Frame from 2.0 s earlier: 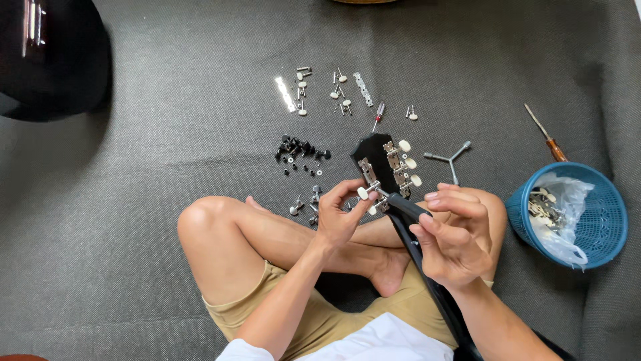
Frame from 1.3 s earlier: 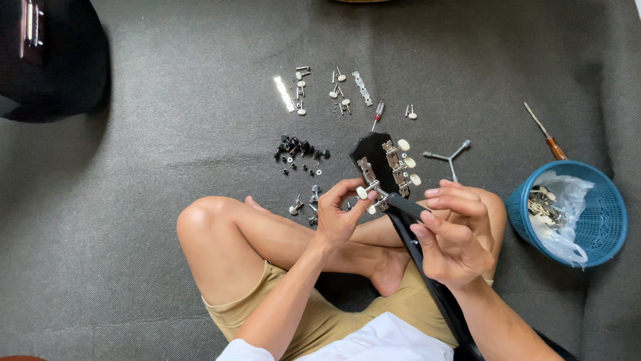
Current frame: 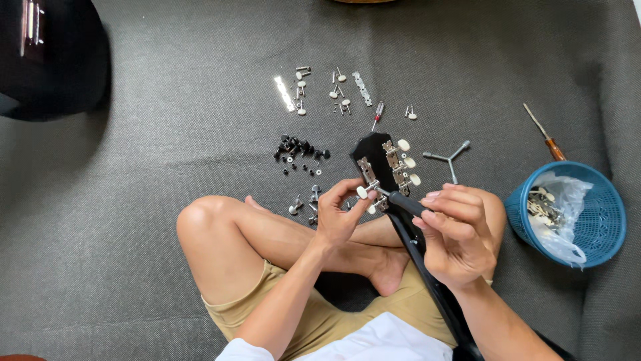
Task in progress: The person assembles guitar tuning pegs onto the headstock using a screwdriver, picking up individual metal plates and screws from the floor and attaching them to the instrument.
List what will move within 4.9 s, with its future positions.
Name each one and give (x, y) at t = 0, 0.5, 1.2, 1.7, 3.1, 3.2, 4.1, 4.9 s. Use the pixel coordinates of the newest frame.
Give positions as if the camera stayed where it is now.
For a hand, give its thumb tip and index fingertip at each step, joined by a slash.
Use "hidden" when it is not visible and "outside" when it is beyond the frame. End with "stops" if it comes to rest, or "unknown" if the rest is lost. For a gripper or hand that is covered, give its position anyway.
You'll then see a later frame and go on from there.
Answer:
black-handled screwdriver: (403, 203) (402, 203) (402, 203) (402, 201) (411, 198) (409, 199) (393, 205) (411, 231)
left hand: (374, 194)/(368, 184) (374, 195)/(369, 184) (374, 194)/(368, 184) (375, 194)/(370, 185) (377, 195)/(372, 183) (377, 194)/(371, 183) (356, 182)/(355, 176) (359, 190)/(357, 182)
right hand: (414, 216)/(423, 215) (412, 217)/(423, 216) (413, 221)/(423, 217) (419, 214)/(422, 212) (391, 196)/(385, 193) (388, 196)/(380, 192) (377, 189)/(376, 194) (395, 186)/(396, 193)

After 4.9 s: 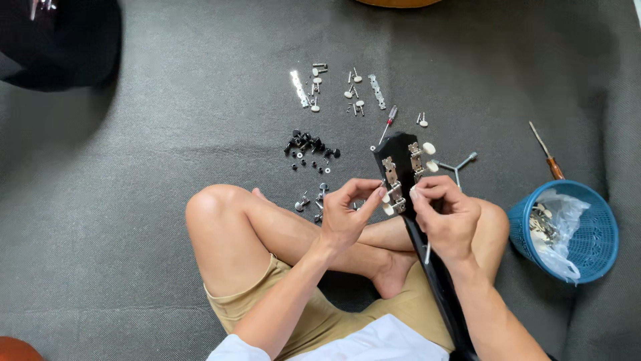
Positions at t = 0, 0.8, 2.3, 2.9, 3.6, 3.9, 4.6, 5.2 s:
black-handled screwdriver: (431, 236) (469, 189) (445, 132) (439, 115) (449, 111) (469, 110) (478, 233) (459, 233)
tuning peg with white knob: (388, 195) (355, 167) (436, 101) (428, 106) stops
left hand: (381, 190)/(381, 183) (348, 165)/(344, 159) (428, 96)/(424, 97) (424, 105)/(418, 104) (399, 110)/(400, 115) (365, 178)/(367, 197) (407, 217)/(401, 203) (404, 214)/(396, 208)
right hand: (417, 190)/(419, 197) (466, 149)/(467, 154) (435, 105)/(435, 102) (431, 109)/(428, 105) (447, 98)/(448, 90) (465, 95)/(472, 85) (487, 247)/(507, 240) (461, 245)/(482, 240)

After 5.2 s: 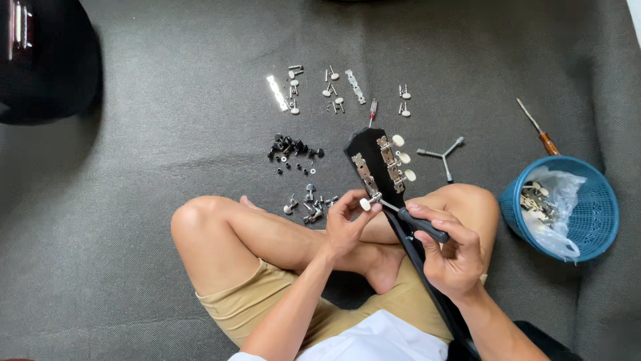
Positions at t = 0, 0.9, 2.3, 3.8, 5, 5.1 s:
black-handled screwdriver: (417, 222) (403, 221) (403, 226) stops
right hand: (420, 234)/(438, 227) (407, 236)/(417, 232) (407, 239)/(428, 241) (403, 237)/(421, 240) stops

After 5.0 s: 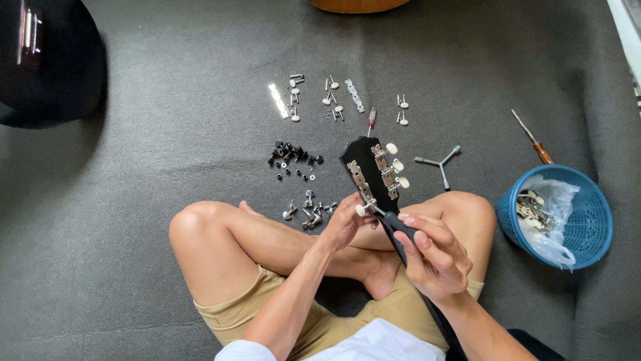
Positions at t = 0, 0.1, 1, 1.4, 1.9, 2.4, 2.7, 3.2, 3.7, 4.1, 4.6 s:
black-handled screwdriver: (397, 224) (397, 224) (398, 225) (396, 234) (395, 224) (387, 221) (383, 220) (375, 219) (370, 223) (387, 229) (395, 230)
right hand: (400, 236)/(418, 239) (397, 238)/(417, 237) (400, 235)/(412, 236) (386, 244)/(395, 239) (403, 230)/(388, 219) (389, 223)/(379, 220) (383, 220)/(376, 227) (393, 242)/(399, 239) (387, 238)/(385, 226) (397, 238)/(408, 211) (401, 247)/(419, 250)

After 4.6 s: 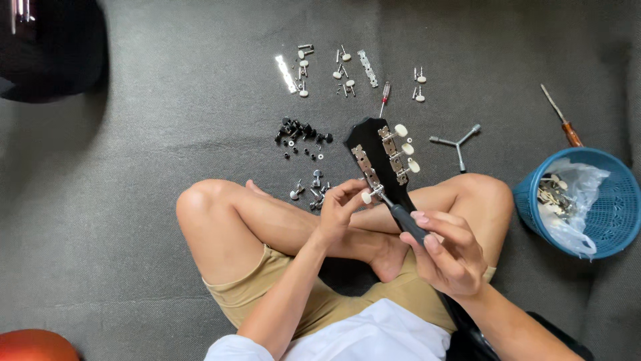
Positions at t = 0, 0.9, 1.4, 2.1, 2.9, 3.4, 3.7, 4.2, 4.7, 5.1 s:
black-handled screwdriver: (405, 220) (405, 224) (408, 221) (409, 219) (412, 217) (415, 225) (418, 228) (412, 229) (411, 223) (412, 222)
left hand: (366, 192)/(368, 187) (381, 199)/(373, 196) stops
right hand: (409, 237)/(430, 243) (421, 242)/(431, 242) (410, 239)/(430, 236) (416, 236)/(427, 236) (425, 233)/(432, 231) (418, 237)/(431, 238) (430, 236)/(436, 235) (420, 238)/(431, 238) (411, 247)/(425, 244) (421, 252)/(431, 245)

